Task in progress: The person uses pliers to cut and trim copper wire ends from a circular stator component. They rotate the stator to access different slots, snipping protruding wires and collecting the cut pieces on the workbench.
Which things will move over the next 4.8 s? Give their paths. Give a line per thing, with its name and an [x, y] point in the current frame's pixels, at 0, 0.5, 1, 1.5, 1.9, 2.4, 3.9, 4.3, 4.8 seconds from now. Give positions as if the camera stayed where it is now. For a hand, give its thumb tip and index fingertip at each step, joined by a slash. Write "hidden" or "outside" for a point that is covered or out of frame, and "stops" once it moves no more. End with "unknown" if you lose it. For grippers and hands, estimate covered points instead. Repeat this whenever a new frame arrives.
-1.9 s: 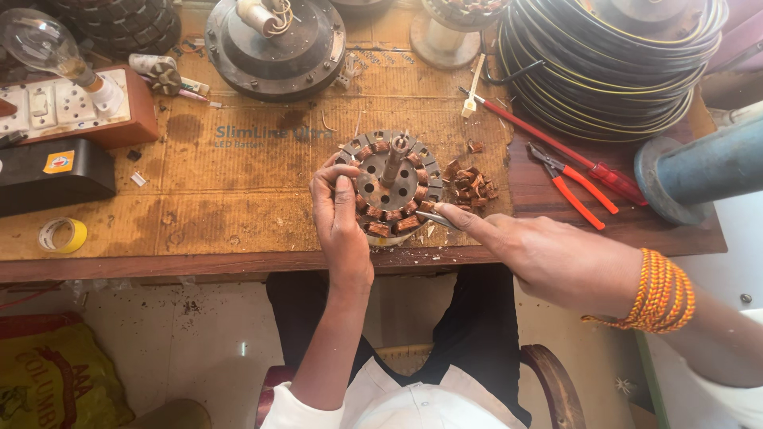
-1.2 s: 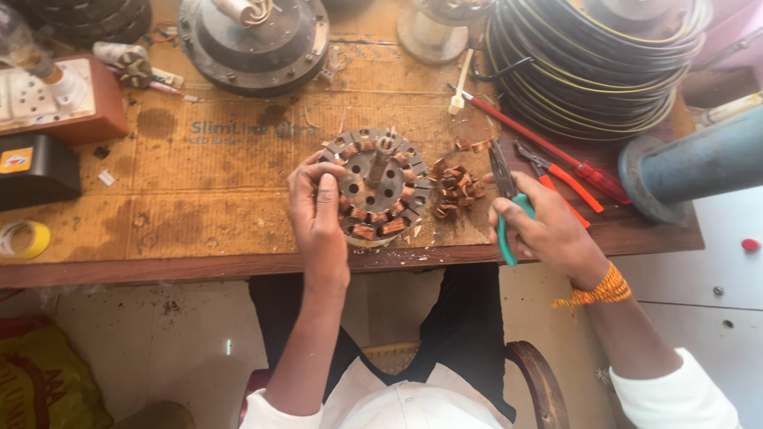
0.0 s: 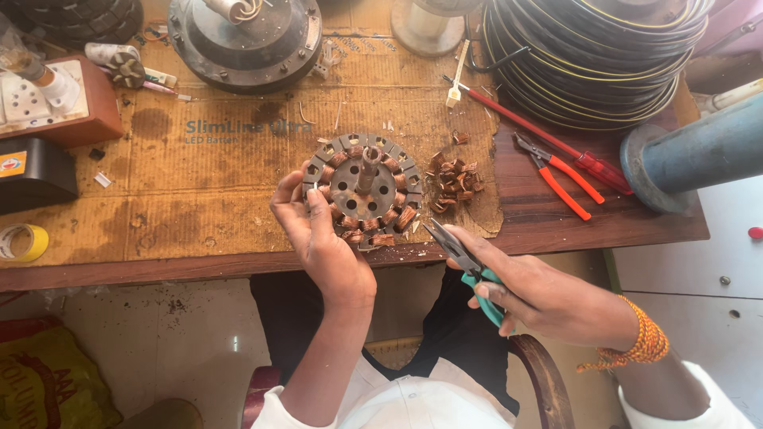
teal-handled long-nose pliers: [472, 272] [425, 231] [445, 254] [462, 260] [459, 252] [465, 273] [446, 276] [432, 261] [487, 225]
cut copper coil piece: [405, 218] [405, 218] [405, 227] [412, 216] [409, 216] [431, 207] hidden hidden hidden
cut copper coil piece: [383, 240] [383, 240] [383, 240] [383, 240] [383, 240] [383, 240] [383, 240] [381, 246] [462, 178]
left hand: [314, 195]/[300, 175] [318, 193]/[299, 170] [324, 193]/[300, 165] [317, 188]/[292, 161] [317, 188]/[292, 160] [316, 187]/[290, 159] [317, 186]/[291, 166] stops
right hand: [470, 289]/[445, 222] [483, 279]/[424, 204] [468, 282]/[435, 218] [483, 291]/[448, 228] [477, 276]/[439, 219] [458, 262]/[429, 247] [448, 290]/[441, 223] [451, 288]/[428, 224] [483, 223]/[482, 169]

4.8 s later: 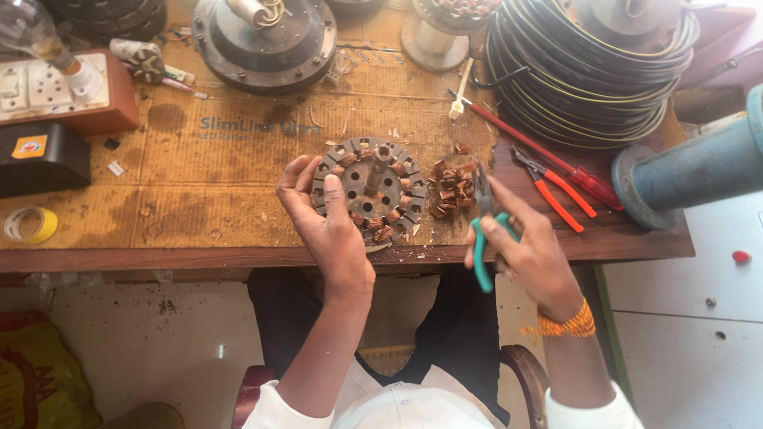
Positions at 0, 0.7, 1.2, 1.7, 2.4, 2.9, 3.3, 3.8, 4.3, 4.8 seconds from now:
teal-handled long-nose pliers: [486, 224] [448, 279] [409, 249] [456, 270] [494, 238] [495, 231] [482, 248] [463, 316] [386, 294] [402, 292]
cut copper coil piece: [383, 234] [383, 234] [385, 234] [432, 190] hidden hidden hidden hidden hidden hidden
left hand: [331, 179]/[306, 159] [327, 185]/[304, 167] [304, 197]/[305, 174] [302, 198]/[304, 175] [274, 214]/[304, 189] [277, 182]/[295, 175] [341, 146]/[342, 131] [317, 176]/[291, 148] [314, 181]/[284, 148] [315, 182]/[276, 150]
right hand: [483, 221]/[483, 173] [455, 291]/[434, 227] [453, 292]/[418, 228] [464, 254]/[432, 218] [491, 240]/[487, 196] [500, 214]/[470, 200] [495, 233]/[457, 223] [470, 308]/[439, 272] [397, 298]/[351, 264] [409, 279]/[372, 245]

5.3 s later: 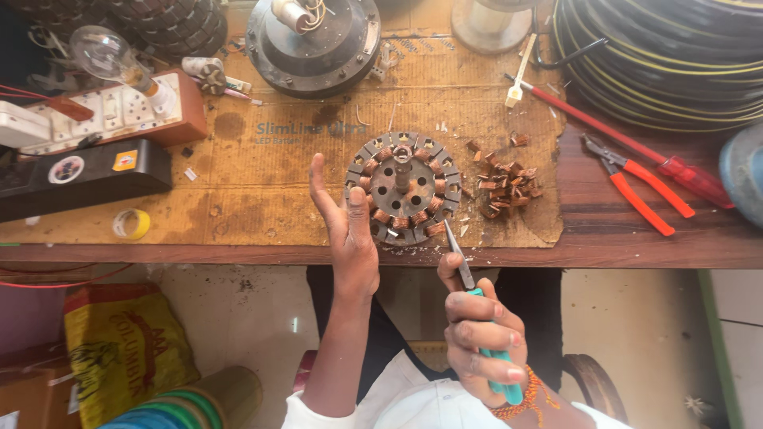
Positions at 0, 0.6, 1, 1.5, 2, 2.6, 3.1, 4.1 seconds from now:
teal-handled long-nose pliers: [477, 304] [584, 200] [541, 196] [617, 185] [583, 185] stops
orange-handled wire cutters: [632, 179] [632, 179] [632, 179] [632, 179] [619, 172] [702, 242] [479, 270] [444, 269]
left hand: [354, 191]/[320, 157] [364, 188]/[323, 154] [361, 191]/[321, 157] [366, 188]/[345, 150] [362, 168]/[382, 137] [296, 218]/[314, 212] [471, 300]/[482, 286] [412, 191]/[375, 132]
right hand: [487, 284]/[458, 263] [575, 221]/[561, 163] [615, 222]/[533, 172] [637, 224]/[622, 157] [616, 195]/[629, 159] [726, 246]/[703, 231] [498, 286]/[493, 259] [510, 271]/[477, 246]

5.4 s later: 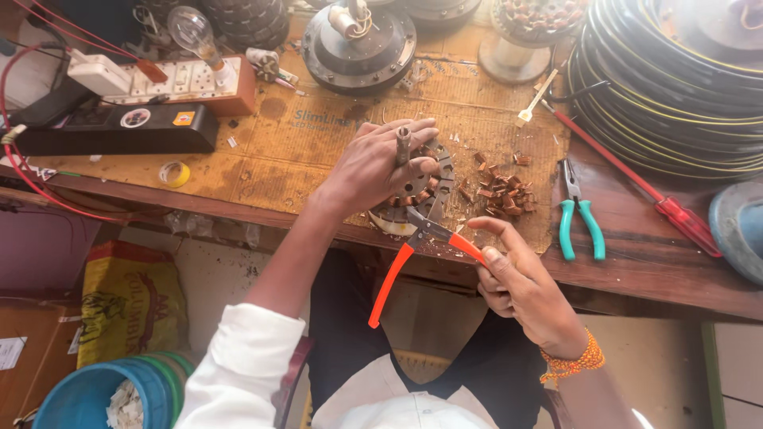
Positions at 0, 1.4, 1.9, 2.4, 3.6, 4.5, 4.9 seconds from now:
round stator with copper coils: [408, 185] [415, 179] [407, 164] [407, 164] [407, 161] [405, 159] [413, 172]
orange-handled wire cutters: [429, 244] [425, 231] [426, 225] [444, 226] [441, 235] [440, 230] [446, 237]
left hand: [433, 165]/[431, 132] [448, 143]/[451, 133] [370, 230]/[354, 241] [441, 324]/[432, 314] [360, 161]/[364, 140] [414, 78]/[392, 117] [430, 111]/[407, 142]
right hand: [487, 249]/[465, 230] [490, 245]/[475, 225] [485, 242]/[462, 215] [479, 236]/[468, 213] [481, 256]/[460, 219] [480, 248]/[464, 209] [482, 254]/[478, 225]

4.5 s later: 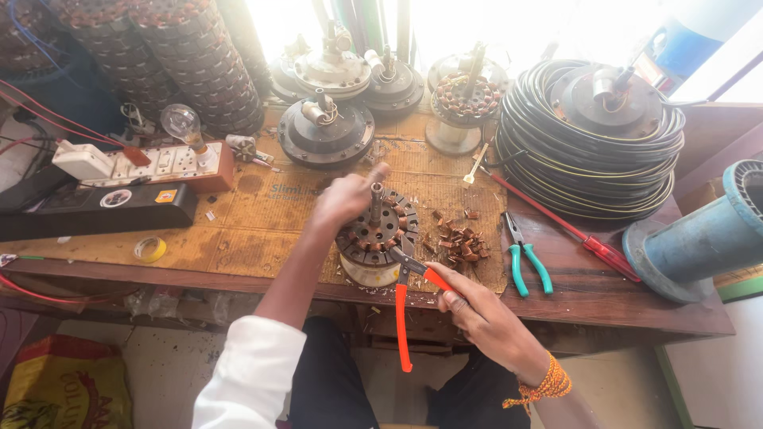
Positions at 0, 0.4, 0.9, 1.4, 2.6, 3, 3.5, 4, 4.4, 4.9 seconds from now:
round stator with copper coils: [377, 226] [385, 237] [383, 236] [380, 230] [380, 230] [385, 230] [397, 235] [389, 237] [384, 229] [396, 220]
orange-handled wire cutters: [412, 282] [417, 288] [397, 288] [397, 288] [386, 294] [366, 288] [386, 286] [385, 295] [399, 300] [389, 309]
left hand: [382, 163]/[364, 193] [396, 187]/[377, 212] [400, 185]/[383, 209] [382, 169]/[368, 179] [376, 360]/[355, 374] [413, 221]/[409, 175] [413, 206]/[407, 193] [412, 210]/[404, 193] [402, 193]/[397, 182] [418, 188]/[418, 174]
right hand: [446, 295]/[430, 263] [448, 300]/[443, 277] [435, 287]/[424, 263] [428, 290]/[409, 275] [387, 306]/[358, 321] [355, 306]/[342, 315] [379, 310]/[363, 316] [388, 303]/[360, 309] [419, 314]/[381, 315] [382, 324]/[365, 316]

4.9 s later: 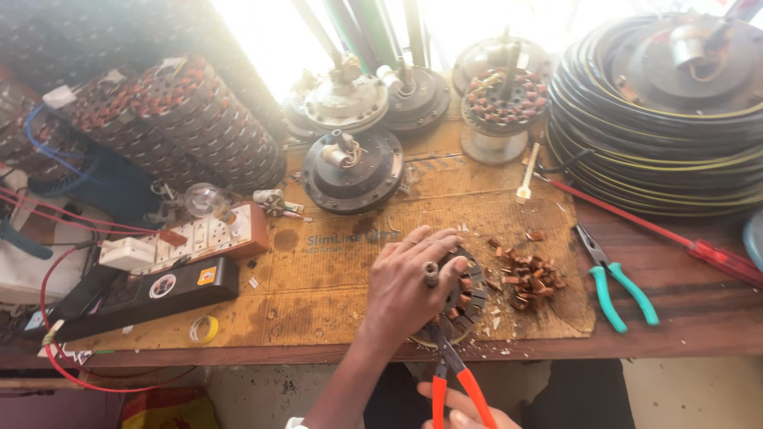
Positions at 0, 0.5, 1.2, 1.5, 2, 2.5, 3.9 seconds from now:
round stator with copper coils: [441, 296] [427, 317] [427, 317] [427, 317] [412, 301] [417, 306] [429, 311]
orange-handled wire cutters: [453, 379] [453, 406] [469, 384] [547, 425] outside [521, 397] [463, 381]
left hand: [461, 257]/[456, 234] outside/[391, 390] outside/[420, 387] [362, 388]/[313, 339] [373, 300]/[376, 281] [387, 353]/[399, 365] [455, 289]/[438, 253]
right hand: [450, 406]/[427, 388] outside [455, 422]/[450, 427] outside outside [545, 418]/[516, 386] [514, 373]/[492, 334]

